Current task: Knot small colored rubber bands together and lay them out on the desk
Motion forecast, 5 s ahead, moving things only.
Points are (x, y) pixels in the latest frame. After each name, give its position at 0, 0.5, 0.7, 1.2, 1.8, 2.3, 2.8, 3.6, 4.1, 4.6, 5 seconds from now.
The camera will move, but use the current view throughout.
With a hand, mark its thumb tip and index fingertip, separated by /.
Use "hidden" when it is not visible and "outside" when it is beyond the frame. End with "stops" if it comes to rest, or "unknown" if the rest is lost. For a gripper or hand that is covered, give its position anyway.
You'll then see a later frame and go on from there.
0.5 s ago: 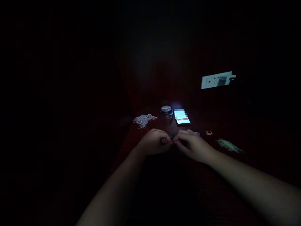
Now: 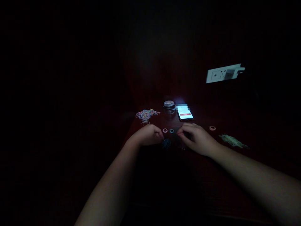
blue rubber band: (176, 135) (174, 140) (170, 144) hidden hidden hidden hidden hidden hidden hidden hidden
pink rubber band: hidden hidden hidden hidden hidden hidden hidden (145, 122) (156, 121) (178, 129) (179, 129)
left hand: (161, 140)/(163, 142) (158, 137)/(161, 138) (159, 143)/(163, 141) (159, 137)/(162, 138) (143, 128)/(143, 123) (143, 127)/(143, 124) (144, 126)/(144, 123) (145, 122)/(145, 121) (155, 121)/(153, 121) (175, 130)/(176, 128) (176, 130)/(177, 129)
right hand: (180, 134)/(179, 137) (180, 142)/(176, 144) (179, 149)/(172, 148) (179, 151)/(171, 150) (180, 146)/(174, 147) (180, 145)/(174, 146) (180, 144)/(174, 145) (180, 144)/(174, 145) (179, 142)/(174, 143) (180, 133)/(178, 129) (181, 129)/(180, 131)

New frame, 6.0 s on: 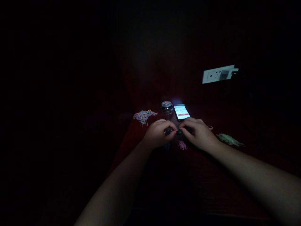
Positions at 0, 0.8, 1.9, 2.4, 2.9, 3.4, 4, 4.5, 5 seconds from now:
pink rubber band: (178, 130) (178, 128) (177, 130) (177, 131) (178, 133) (178, 137) (181, 141) (182, 144) (182, 145)
left hand: (175, 132)/(176, 130) (173, 130)/(174, 129) (173, 132)/(173, 130) (174, 133)/(175, 126) (177, 137)/(176, 132) (176, 138)/(176, 137) (172, 132)/(172, 134) stops
right hand: (182, 128)/(180, 130) (182, 131)/(179, 130) (181, 129)/(180, 131) (180, 130)/(180, 132) (180, 130)/(179, 132) (181, 135)/(180, 137) (183, 139)/(179, 140) (187, 143)/(178, 145) (185, 145)/(180, 147)

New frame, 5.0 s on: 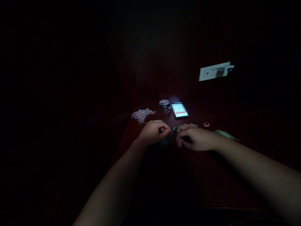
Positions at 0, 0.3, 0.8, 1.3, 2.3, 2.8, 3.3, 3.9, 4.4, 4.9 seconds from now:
green rubber band: hidden hidden hidden hidden (143, 122) (170, 126) (174, 129) stops
left hand: (169, 130)/(169, 132) (166, 127)/(166, 129) (139, 128)/(136, 123) (139, 125)/(138, 126) (142, 122)/(143, 120) (163, 125)/(167, 124) (173, 129)/(176, 127) (171, 128)/(172, 127) (172, 130)/(174, 128) (171, 130)/(171, 131)
right hand: (183, 143)/(178, 145) (184, 143)/(179, 145) (184, 141)/(177, 145) (182, 141)/(176, 144) (183, 136)/(174, 137) (178, 130)/(176, 129) (176, 129)/(177, 130) (178, 128)/(177, 130) stops

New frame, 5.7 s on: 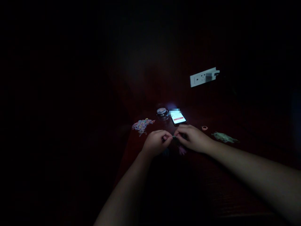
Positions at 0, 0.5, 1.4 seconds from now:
left hand: (171, 138)/(172, 138) (171, 138)/(172, 139) (140, 133)/(140, 130)

